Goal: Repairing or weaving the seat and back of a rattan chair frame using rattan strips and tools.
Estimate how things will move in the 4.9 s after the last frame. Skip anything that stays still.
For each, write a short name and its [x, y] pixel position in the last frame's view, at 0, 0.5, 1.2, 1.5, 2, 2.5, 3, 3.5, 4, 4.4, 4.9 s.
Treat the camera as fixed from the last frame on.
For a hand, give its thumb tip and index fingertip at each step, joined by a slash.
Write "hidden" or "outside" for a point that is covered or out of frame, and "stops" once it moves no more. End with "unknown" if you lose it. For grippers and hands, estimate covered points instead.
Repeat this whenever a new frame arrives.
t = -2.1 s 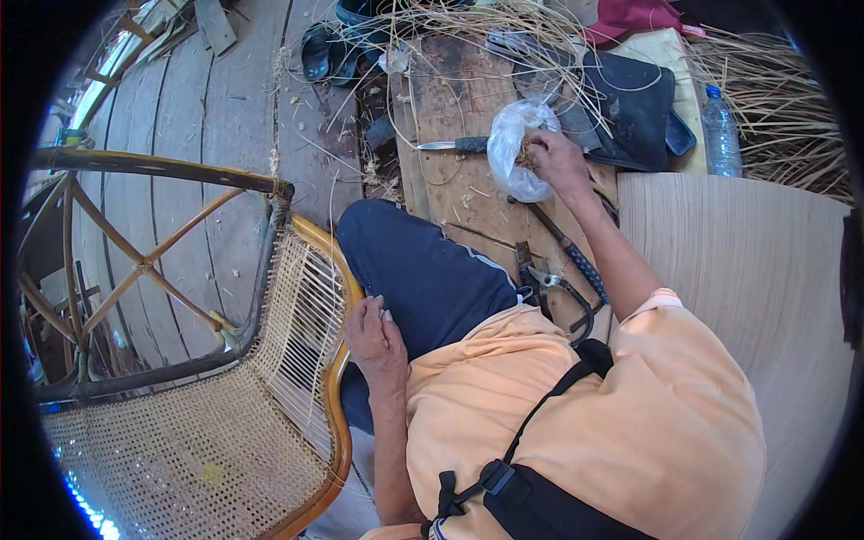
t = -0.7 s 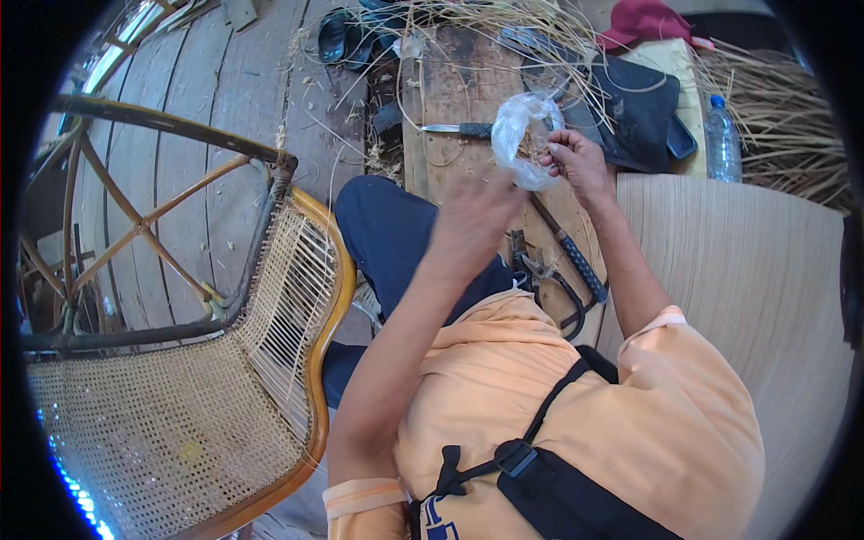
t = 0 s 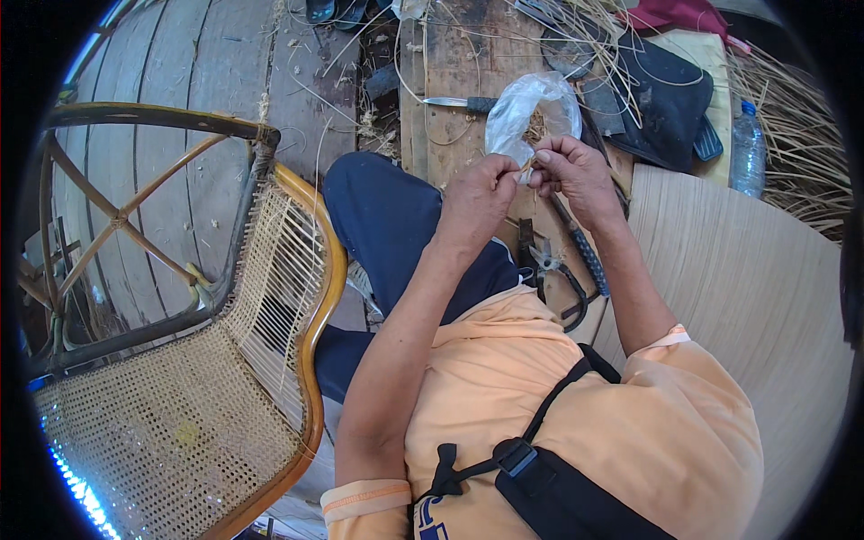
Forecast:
clear plastic bag of pegs: [529, 116] [532, 124] [532, 124] [531, 126] [534, 137] [516, 152] [486, 145] [487, 149] [487, 157] stops
small rattan pegs: [527, 173] [502, 175] [511, 194] hidden hidden hidden hidden hidden hidden hidden hidden
left hand: [513, 177]/[509, 169] [498, 184]/[498, 186] [505, 187]/[519, 190] [504, 168]/[508, 167] [503, 181]/[508, 190] [491, 210]/[489, 222] [494, 188]/[493, 182] [487, 187]/[489, 182] [475, 164]/[475, 165] [479, 167]/[483, 168] [478, 199]/[480, 196]
right hand: [541, 152]/[535, 152] [544, 153]/[536, 151] [528, 185]/[517, 184] [547, 149]/[550, 145] [560, 157]/[557, 155] [529, 152]/[523, 140] [524, 178]/[504, 173] [518, 149]/[513, 138] [517, 149]/[515, 147] [526, 149]/[519, 141] [518, 151]/[513, 137]

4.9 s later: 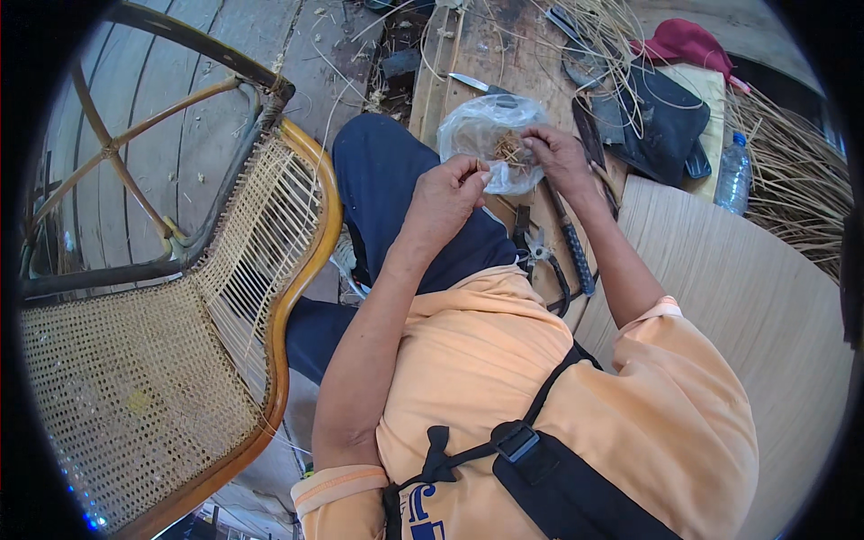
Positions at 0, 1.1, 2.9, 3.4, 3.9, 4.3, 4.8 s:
small rattan pegs: hidden [495, 156] [364, 251] [360, 255] [351, 260] stops
left hand: [490, 175]/[489, 174] [484, 172]/[490, 178] [345, 259]/[356, 241] [347, 257]/[358, 235] [340, 269]/[341, 251] [326, 269]/[333, 254] [328, 268]/[335, 252]
right hand: [526, 143]/[523, 130] [509, 145]/[504, 152] [373, 249]/[369, 246] [366, 253]/[362, 254] stops

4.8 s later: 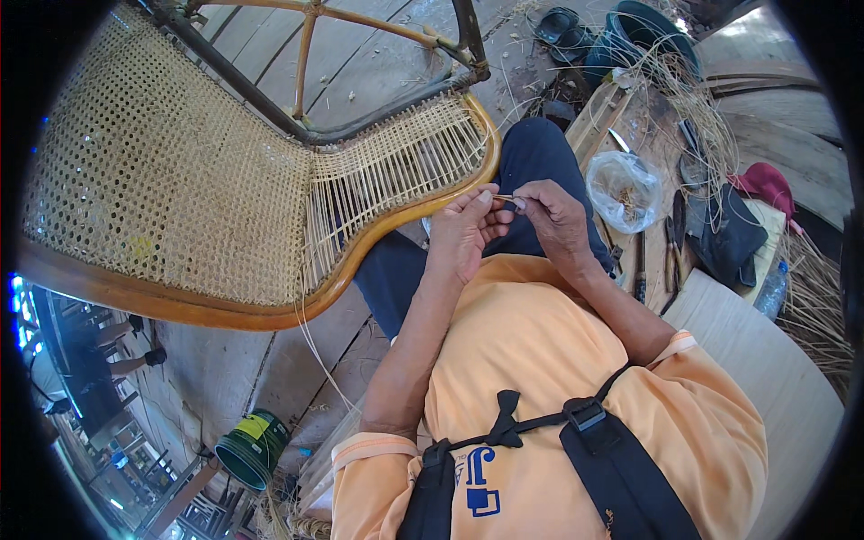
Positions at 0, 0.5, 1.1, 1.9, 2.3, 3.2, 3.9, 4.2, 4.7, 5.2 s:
small rattan pegs: [504, 197] [505, 200] [507, 205] [515, 208] [513, 213] [497, 202] [467, 114] [482, 122] hidden hidden
left hand: [487, 194]/[495, 189] [488, 196]/[496, 190] [492, 200]/[500, 194] [505, 207]/[510, 198] [504, 209]/[510, 200] [487, 193]/[496, 193] [454, 129]/[452, 122] [472, 140]/[467, 124] [476, 140]/[471, 123] [480, 140]/[472, 121]
right hand: [522, 201]/[520, 195] [521, 203]/[519, 202] [522, 211]/[520, 204] [524, 214]/[519, 212] [529, 210]/[526, 203] [505, 203]/[503, 191] [471, 111]/[472, 114] [483, 114]/[494, 118] [480, 113]/[486, 117] [477, 115]/[485, 117]

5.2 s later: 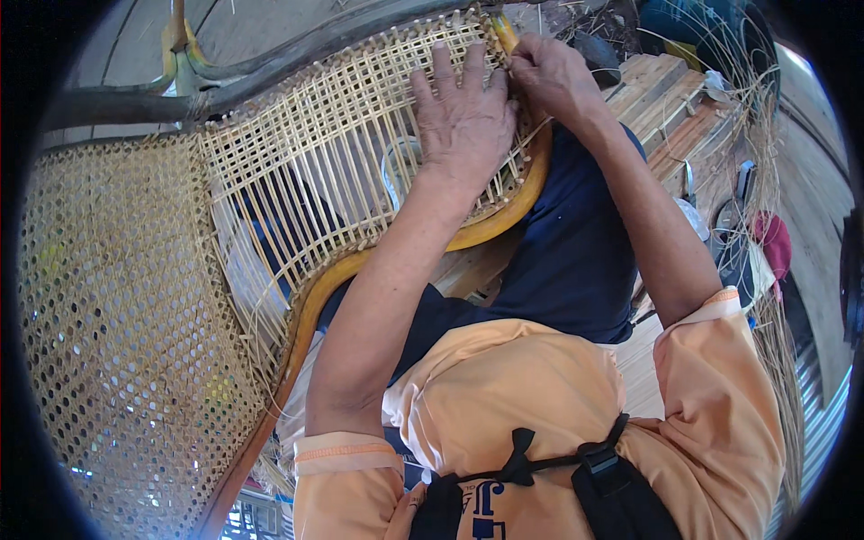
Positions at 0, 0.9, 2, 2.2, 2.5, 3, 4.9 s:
left hand: [507, 104]/[498, 66] [472, 228]/[468, 196] [426, 281]/[423, 249] [439, 283]/[438, 252] [491, 227]/[493, 196] [473, 214]/[452, 182] [579, 314]/[598, 293]
right hand: [509, 56]/[516, 57] [516, 60]/[526, 59] [664, 264]/[658, 263] [626, 294]/[625, 295] [524, 167]/[521, 149] [537, 115]/[542, 107] unknown

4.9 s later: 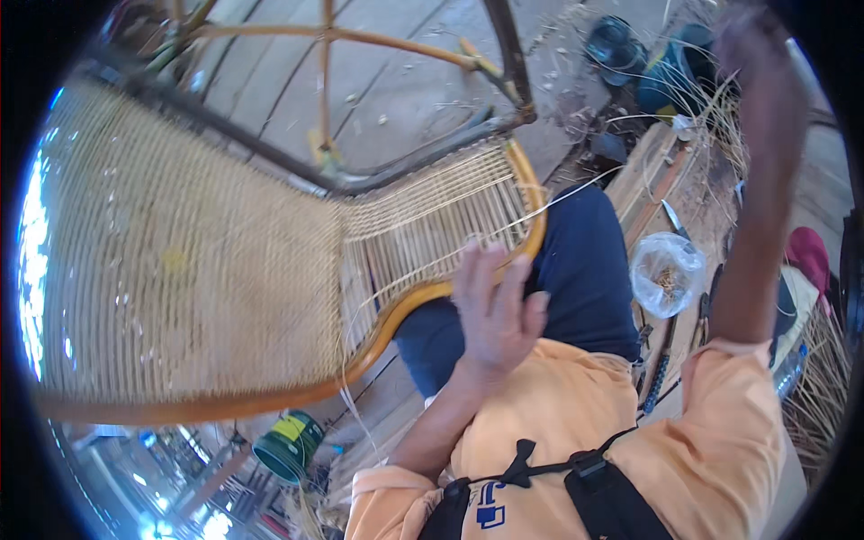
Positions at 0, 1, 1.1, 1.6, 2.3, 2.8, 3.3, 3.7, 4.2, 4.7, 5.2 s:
dark gray sponge: [609, 147] [609, 147] [609, 147] [596, 145] [596, 145] [475, 178] [476, 246] [444, 263] [406, 281] [379, 297] [511, 213]
long rattan strip: hidden [513, 271] [520, 235] [487, 231] [496, 234] [529, 278] [534, 279] [534, 287] [546, 283] [558, 279] [572, 275]
left hand: [530, 290]/[514, 255] [429, 383]/[428, 377] [407, 375]/[406, 373] [452, 317]/[457, 314] [454, 306]/[459, 304] [520, 300]/[518, 294] [528, 304]/[526, 302] [528, 304]/[524, 301] [534, 301]/[533, 276] [530, 305]/[527, 283] [560, 319]/[564, 310]

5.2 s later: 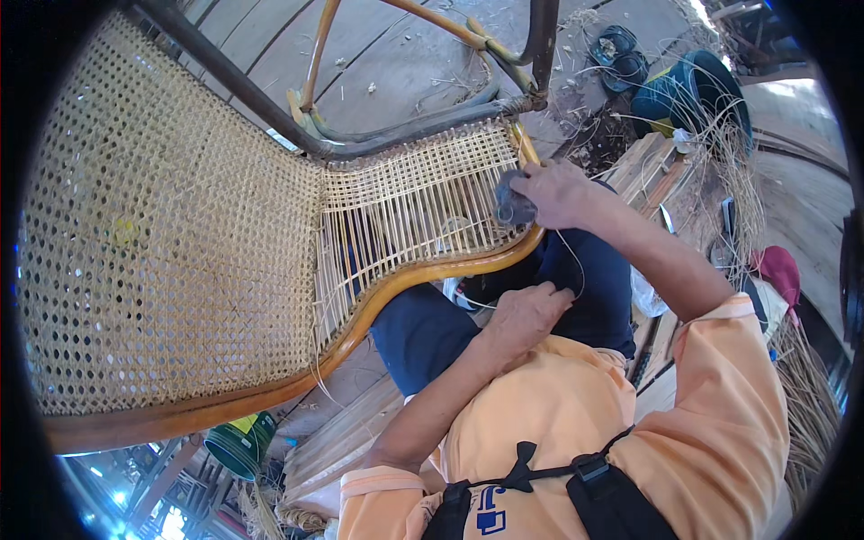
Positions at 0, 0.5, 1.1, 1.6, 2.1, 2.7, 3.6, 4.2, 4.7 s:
dark gray sponge: [514, 197] [590, 126] [590, 162] stops
long rattan strip: [578, 267] [569, 167] [545, 188] [629, 86] [506, 213] [516, 149] [564, 177] [515, 151] [516, 173]
left hand: [562, 311]/[567, 302] [576, 211]/[586, 205] [384, 320]/[382, 320] [482, 237]/[482, 227] [497, 221]/[489, 226] [505, 184]/[499, 184] [556, 188]/[549, 186] [546, 201]/[546, 199] [498, 184]/[495, 177]
right hand: [541, 205]/[519, 179] [597, 129]/[602, 110] [659, 87]/[653, 90] [656, 78]/[654, 71] [528, 203]/[526, 200] [527, 124]/[525, 124] [569, 161]/[570, 159] [522, 158]/[524, 165] [529, 175]/[530, 178]

